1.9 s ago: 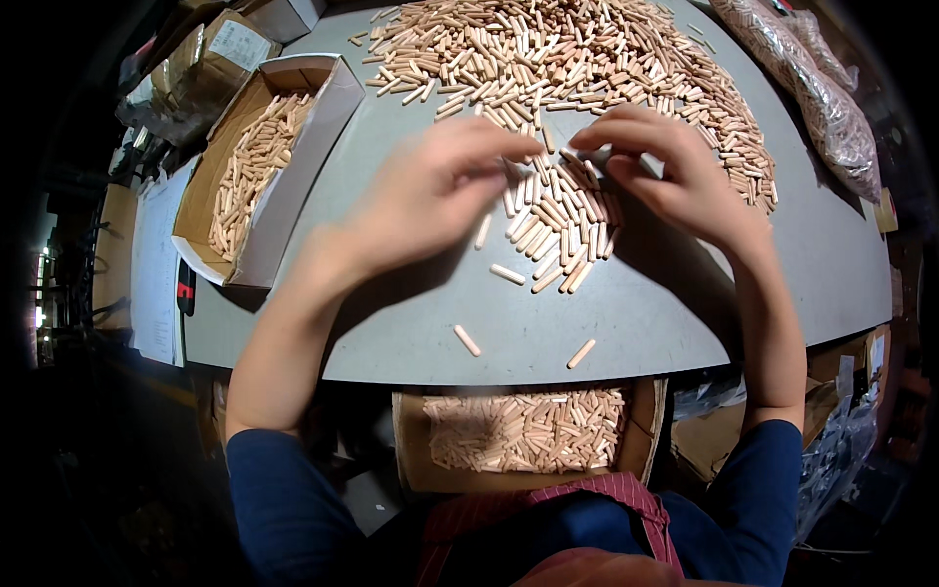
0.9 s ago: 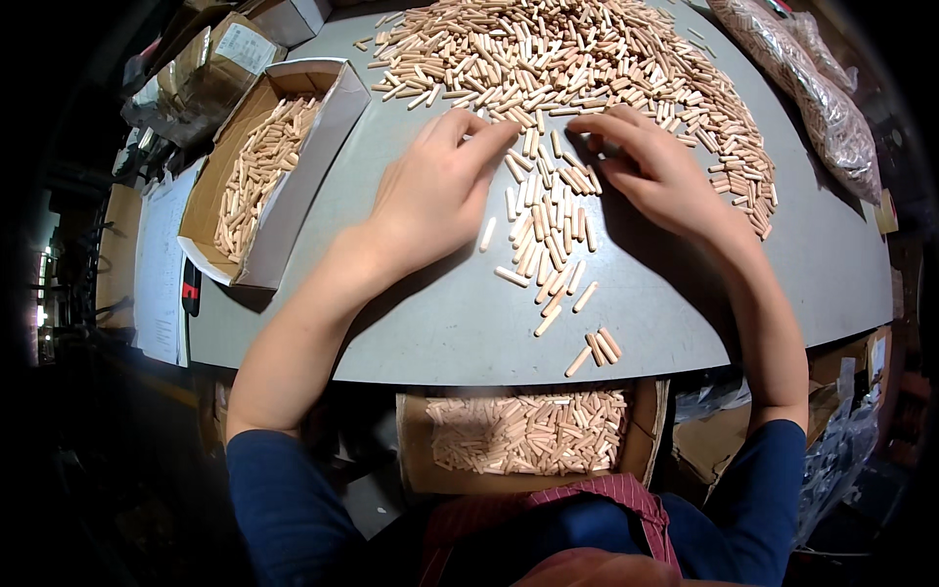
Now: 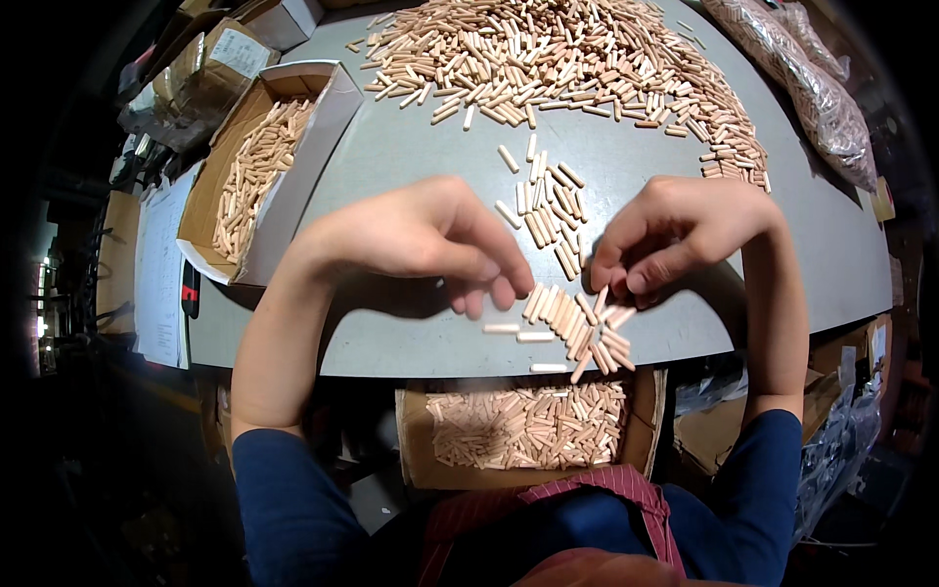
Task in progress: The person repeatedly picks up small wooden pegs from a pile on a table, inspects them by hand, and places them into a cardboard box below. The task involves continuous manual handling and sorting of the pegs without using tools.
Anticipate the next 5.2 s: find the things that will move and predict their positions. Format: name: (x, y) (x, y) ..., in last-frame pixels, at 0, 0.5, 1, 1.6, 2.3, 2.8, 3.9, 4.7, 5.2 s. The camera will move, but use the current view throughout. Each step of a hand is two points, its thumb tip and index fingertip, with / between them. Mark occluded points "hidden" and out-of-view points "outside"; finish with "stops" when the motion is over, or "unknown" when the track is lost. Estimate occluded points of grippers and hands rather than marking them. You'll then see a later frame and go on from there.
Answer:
bunch of small wooden pegs: (565, 279) (560, 258) (569, 278) (562, 263) hidden hidden hidden hidden hidden
bunch of small wooden pegs: hidden hidden hidden hidden hidden hidden (528, 133) (533, 172) (556, 185)
left hand: (488, 259)/(520, 266) (484, 167)/(528, 143) (477, 206)/(508, 201) (499, 178)/(529, 173) (542, 300)/(567, 308) (586, 398)/(643, 340) (551, 222)/(496, 120) (553, 256)/(515, 127) (527, 228)/(495, 117)
right hand: (631, 277)/(605, 274) (584, 175)/(549, 143) (642, 222)/(603, 212) (605, 202)/(586, 195) (621, 231)/(588, 219) (758, 75)/(755, 71) (548, 183)/(542, 104) (554, 213)/(558, 123) (682, 119)/(680, 79)

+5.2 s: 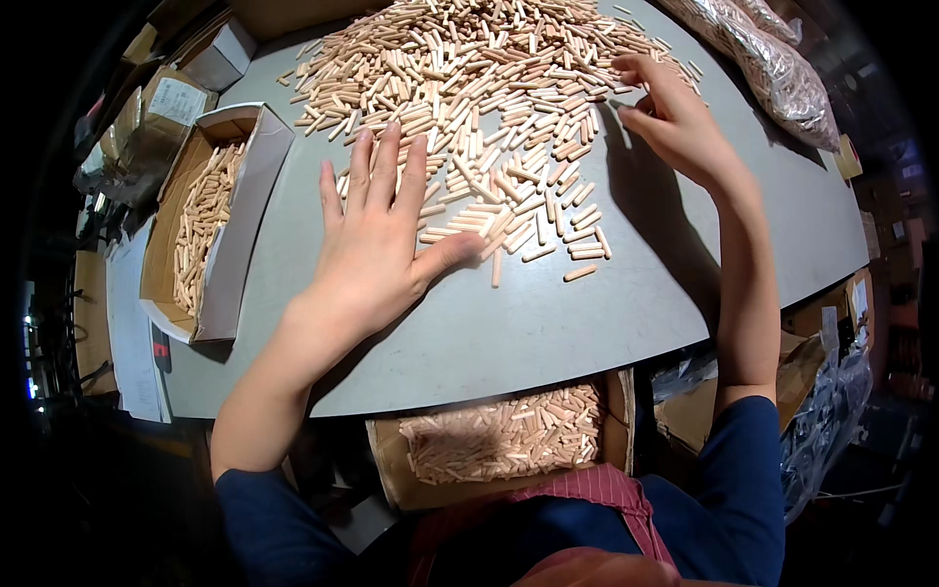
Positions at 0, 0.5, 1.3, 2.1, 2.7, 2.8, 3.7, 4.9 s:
bunch of small wooden pegs: (491, 198) (496, 201) (481, 222) (469, 227) (472, 238) (475, 239) (491, 278) (495, 301)
left hand: (468, 245)/(422, 138) (495, 291)/(473, 171) (379, 153)/(375, 125) (386, 187)/(379, 205) (438, 291)/(441, 313) (414, 225)/(418, 251) (431, 355)/(443, 360) (435, 262)/(452, 267)
right hand: (620, 108)/(615, 66) (587, 178)/(577, 168) (615, 333)/(584, 322) (581, 189)/(566, 186) (601, 299)/(566, 289) (570, 221)/(551, 214) (600, 313)/(568, 303) (546, 237)/(524, 228)

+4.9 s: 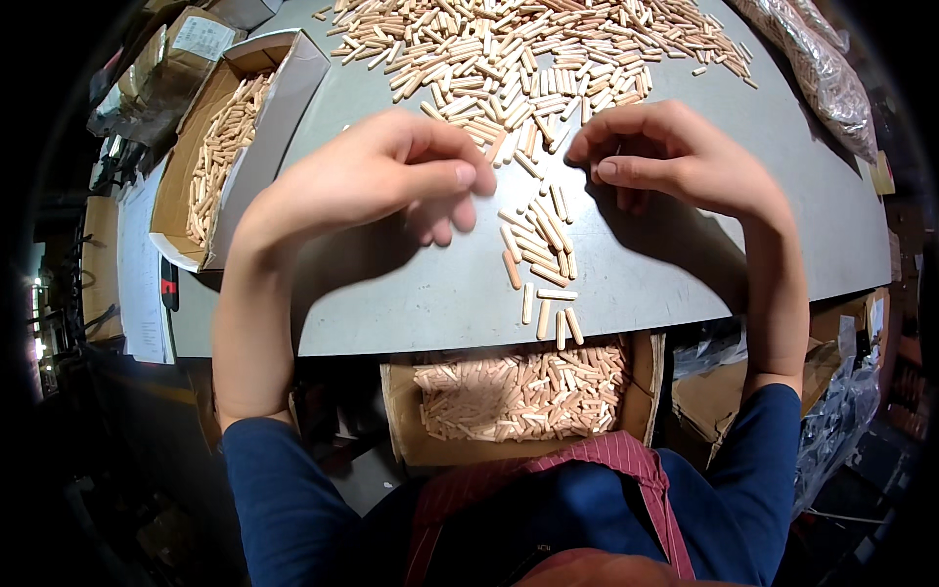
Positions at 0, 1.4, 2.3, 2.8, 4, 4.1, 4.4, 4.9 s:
bunch of small wooden pegs: hidden hidden (508, 111) (499, 111) (528, 154) stops
left hand: (479, 193)/(494, 203) (481, 152)/(513, 168) (423, 100)/(428, 103) (405, 55)/(407, 27) (492, 149)/(497, 79) (494, 151)/(497, 79) (500, 165)/(500, 84) (510, 177)/(506, 89)
right hand: (598, 183)/(573, 172) (592, 211)/(565, 200) (623, 95)/(599, 66) (554, 170)/(555, 72) (635, 88)/(601, 54) (632, 90)/(597, 56) (615, 104)/(587, 70) (595, 136)/(585, 130)

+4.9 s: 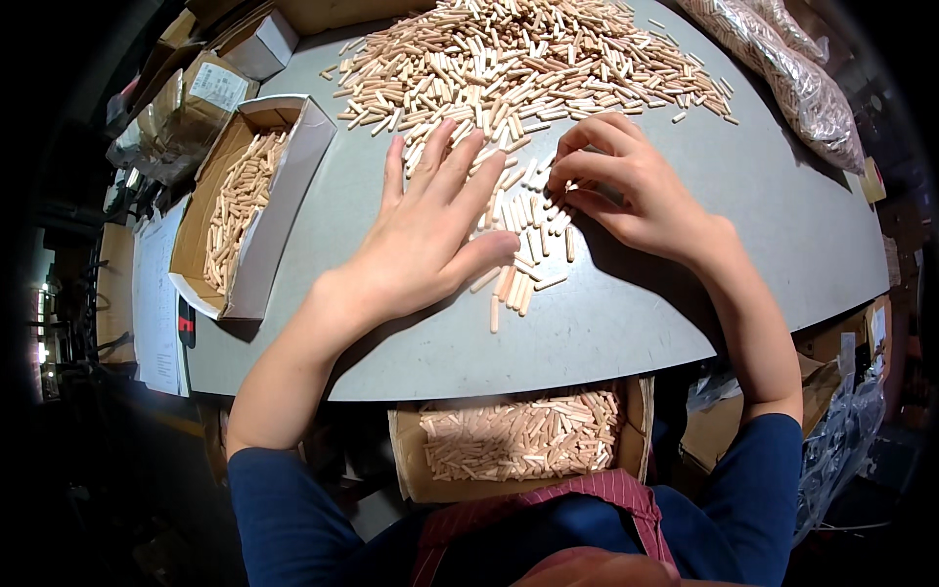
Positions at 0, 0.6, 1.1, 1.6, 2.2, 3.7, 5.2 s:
small wooden peg: hidden hidden (397, 159) hidden hidden hidden (524, 230)
left hand: (503, 238)/(497, 154) (512, 242)/(509, 196) (369, 154)/(394, 172) (424, 148)/(429, 194) (490, 187)/(498, 215) (487, 191)/(479, 221) (519, 233)/(508, 258)
right hand: (580, 195)/(570, 191) (560, 223)/(554, 199) (620, 126)/(607, 101) (577, 177)/(576, 165) (558, 201)/(558, 189) (554, 221)/(556, 204) (537, 233)/(534, 228)

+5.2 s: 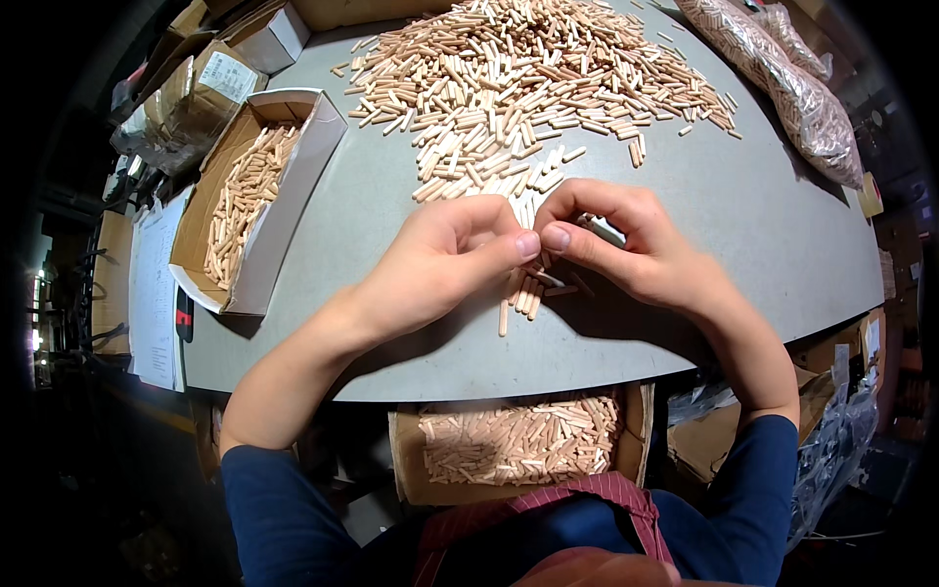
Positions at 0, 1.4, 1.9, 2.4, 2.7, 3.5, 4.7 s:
small wooden peg: (536, 236) (531, 237) (530, 236) (524, 272) (521, 261) (523, 243) hidden
left hand: (531, 239)/(518, 263) (519, 248)/(509, 251) (509, 247)/(508, 242) (500, 276)/(516, 277) (502, 268)/(510, 275) (503, 249)/(510, 253) (446, 133)/(469, 150)
right hand: (550, 239)/(545, 234) (546, 245)/(542, 234) (546, 245)/(549, 243) (528, 283)/(537, 278) (529, 275)/(532, 268) (541, 238)/(524, 272) (573, 169)/(560, 162)

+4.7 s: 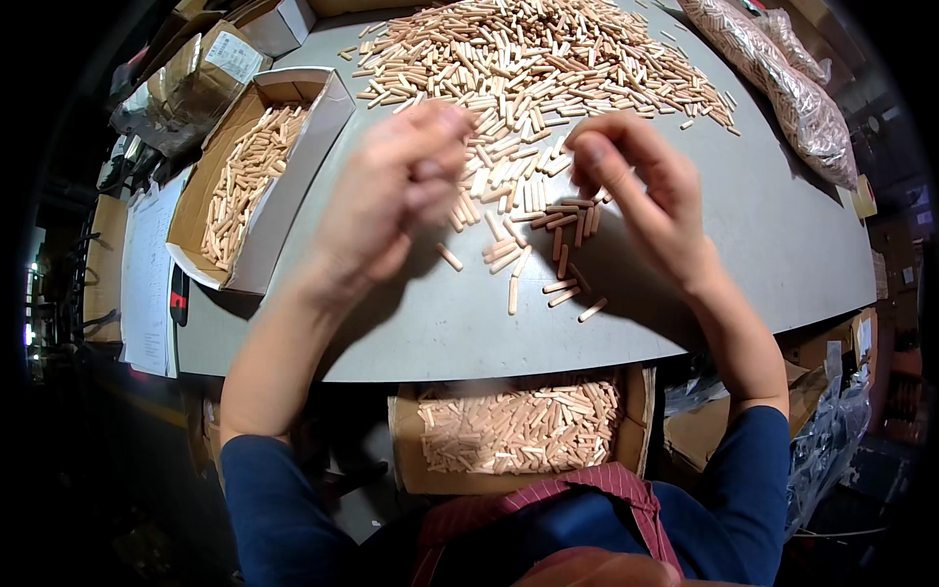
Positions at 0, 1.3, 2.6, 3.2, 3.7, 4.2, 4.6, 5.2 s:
bunch of small wooden pegs: (525, 220) (525, 220) (556, 238) (559, 247) (560, 246) (563, 254) (541, 268) (533, 263)
left hand: (460, 112)/(480, 130) (441, 241)/(445, 221) (540, 308)/(539, 194) (545, 341)/(541, 219) (537, 321)/(526, 212) (521, 275)/(514, 195) (488, 249)/(492, 199) (477, 245)/(491, 203)
right hand: (582, 152)/(568, 145) (612, 146)/(600, 132) (609, 120)/(591, 96) (629, 202)/(633, 182) (625, 218)/(632, 196) (647, 224)/(638, 207) (627, 345)/(612, 330) (588, 259)/(578, 249)

